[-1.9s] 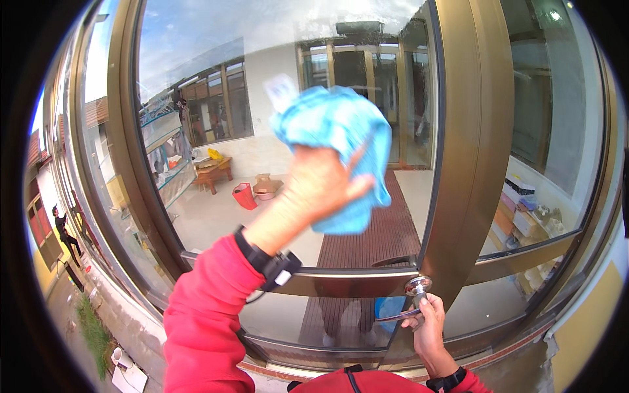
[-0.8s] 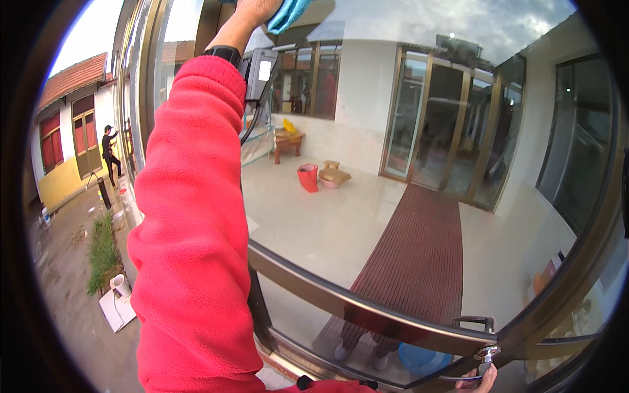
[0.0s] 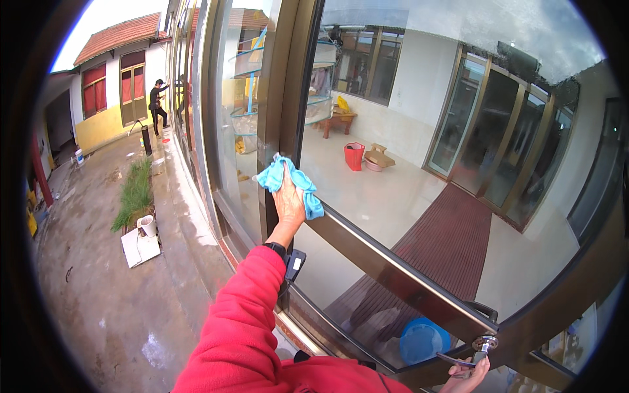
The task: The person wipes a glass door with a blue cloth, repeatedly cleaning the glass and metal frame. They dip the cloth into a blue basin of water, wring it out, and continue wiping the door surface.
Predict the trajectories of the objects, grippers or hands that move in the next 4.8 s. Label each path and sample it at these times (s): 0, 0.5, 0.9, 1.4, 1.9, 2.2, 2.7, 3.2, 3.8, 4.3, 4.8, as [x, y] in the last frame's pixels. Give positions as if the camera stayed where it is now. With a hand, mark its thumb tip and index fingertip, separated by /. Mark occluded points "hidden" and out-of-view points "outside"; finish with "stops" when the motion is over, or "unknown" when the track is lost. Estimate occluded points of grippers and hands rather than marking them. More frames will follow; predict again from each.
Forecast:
blue cloth: [292, 185] [305, 63] [332, 36] [299, 209] [295, 219] [300, 218] [370, 264] [374, 263] [304, 220] [296, 216] [297, 217]
left hand: [305, 182]/[284, 160] [326, 53]/[315, 29] [343, 18]/outside [317, 215]/[300, 188] [322, 214]/[307, 195] [308, 201]/[303, 187] [404, 295]/[413, 278] [383, 280]/[396, 270] [302, 205]/[310, 195] [298, 208]/[301, 191] [292, 178]/[291, 166]

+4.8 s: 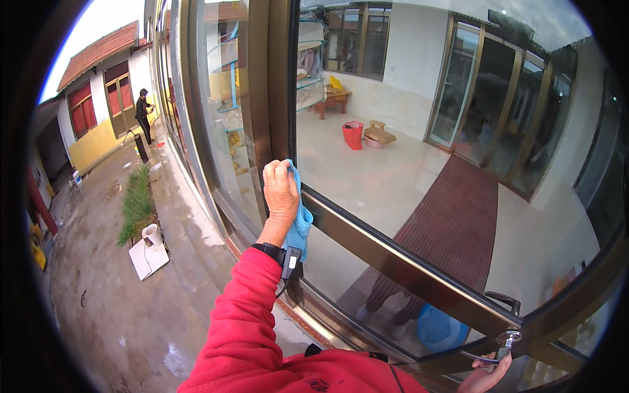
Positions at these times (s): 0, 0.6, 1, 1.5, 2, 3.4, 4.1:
blue cloth: [300, 216] [282, 64] [281, 85] [297, 124] [419, 115] [355, 50] [485, 177]
left hand: [289, 174]/[286, 161] outside [284, 43]/[286, 23] [317, 102]/[313, 74] [483, 81]/[474, 21] outside [525, 58]/[531, 46]
right hand: [507, 357]/[504, 346] [509, 360]/[505, 351] [505, 359]/[501, 347] [506, 355]/[503, 344] [506, 353]/[505, 342] [503, 352]/[502, 342] [533, 360]/[547, 349]

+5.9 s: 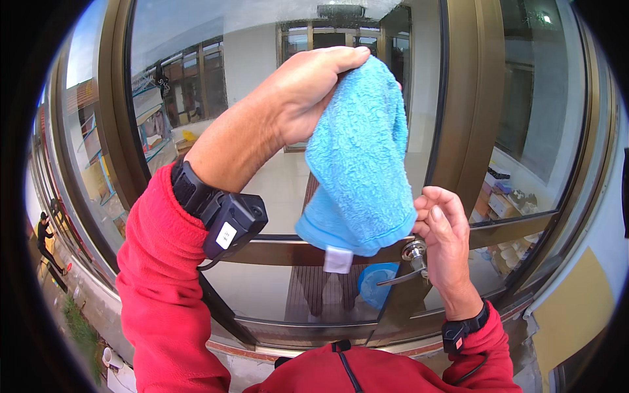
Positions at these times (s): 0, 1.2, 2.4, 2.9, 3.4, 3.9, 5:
blue cloth: [360, 157] outside [198, 82] outside [365, 65] outside [233, 90]
left hand: [367, 48]/[391, 74] [248, 268]/[245, 257] [249, 259]/[246, 249] stops
right hand: [433, 206]/[426, 187] outside [202, 107]/[195, 97] outside [355, 84]/[351, 51] outside [235, 111]/[228, 99]

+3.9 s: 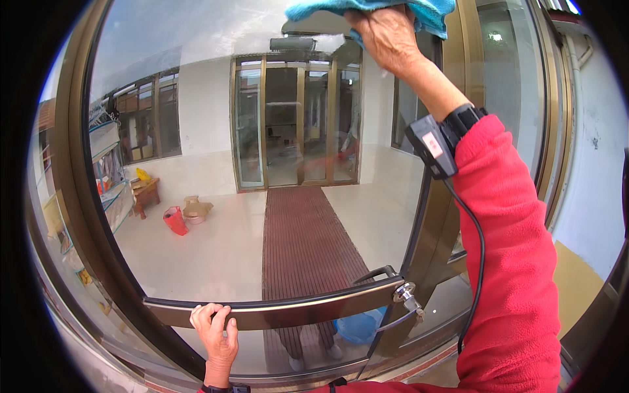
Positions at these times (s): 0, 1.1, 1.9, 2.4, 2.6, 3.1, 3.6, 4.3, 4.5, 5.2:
blue cloth: [378, 10] [208, 139] [185, 7] [150, 112] [162, 31] [122, 119] [193, 80] [354, 48] [332, 76] [421, 149]
left hand: [232, 323]/[227, 311] [234, 321]/[231, 312] [236, 322]/[232, 313] [214, 320]/[206, 304] [146, 295]/[129, 276] [145, 297]/[134, 278] [106, 296]/[87, 279] [117, 295]/[101, 274] stops
right hand: [350, 21]/[349, 17] [212, 165]/[201, 149] [197, 28]/[197, 23] [161, 131]/[160, 118] [179, 50]/[174, 47] [146, 108]/[136, 96] [152, 73]/[145, 62] [303, 48]/[306, 37] [311, 106]/[314, 88] [394, 160]/[405, 135]

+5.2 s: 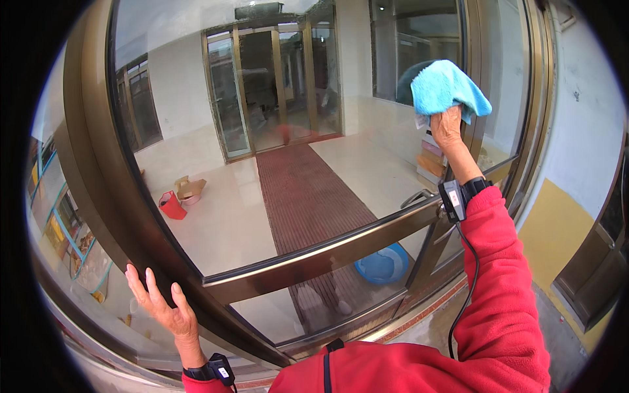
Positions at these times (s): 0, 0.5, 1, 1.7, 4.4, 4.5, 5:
blue cloth: [447, 88] [402, 29] [143, 105] [411, 92] hidden [157, 230] [307, 268]
left hand: [167, 286]/[145, 267] [173, 286]/[150, 268] [169, 291]/[145, 272] [233, 296]/[224, 276] [224, 389]/[202, 384] [227, 361]/[203, 353] [246, 316]/[230, 295]
right hand: [426, 97]/[433, 78] [386, 47]/[384, 34] [148, 149]/[134, 132] [398, 102]/[402, 74] [157, 217]/[138, 208] [173, 241]/[154, 233] [308, 276]/[296, 268]

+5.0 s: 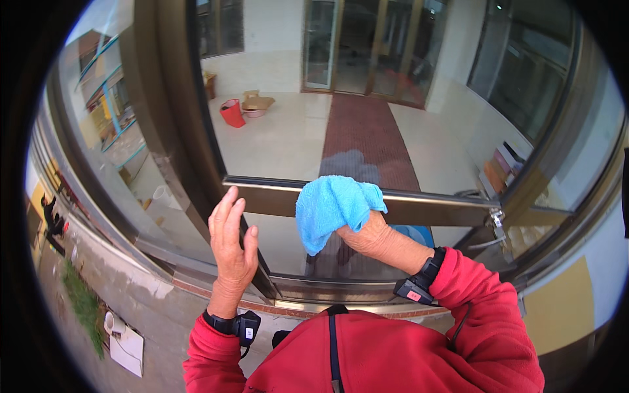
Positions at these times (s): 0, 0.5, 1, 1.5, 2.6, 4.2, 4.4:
blue cloth: [334, 206] [473, 218] [514, 193] hidden [574, 115] [570, 224] [571, 221]
left hand: [248, 227]/[241, 199] [291, 215]/[298, 190] [302, 213]/[307, 194] [311, 197]/[310, 186] [302, 186]/[292, 179] [305, 178]/[290, 173] [306, 176]/[287, 172]
right hand: [331, 215]/[323, 202] [455, 211]/[458, 207] [511, 181]/[511, 174] [566, 30]/[565, 27] [565, 106]/[569, 96] [567, 218]/[570, 213] [568, 217]/[570, 213]

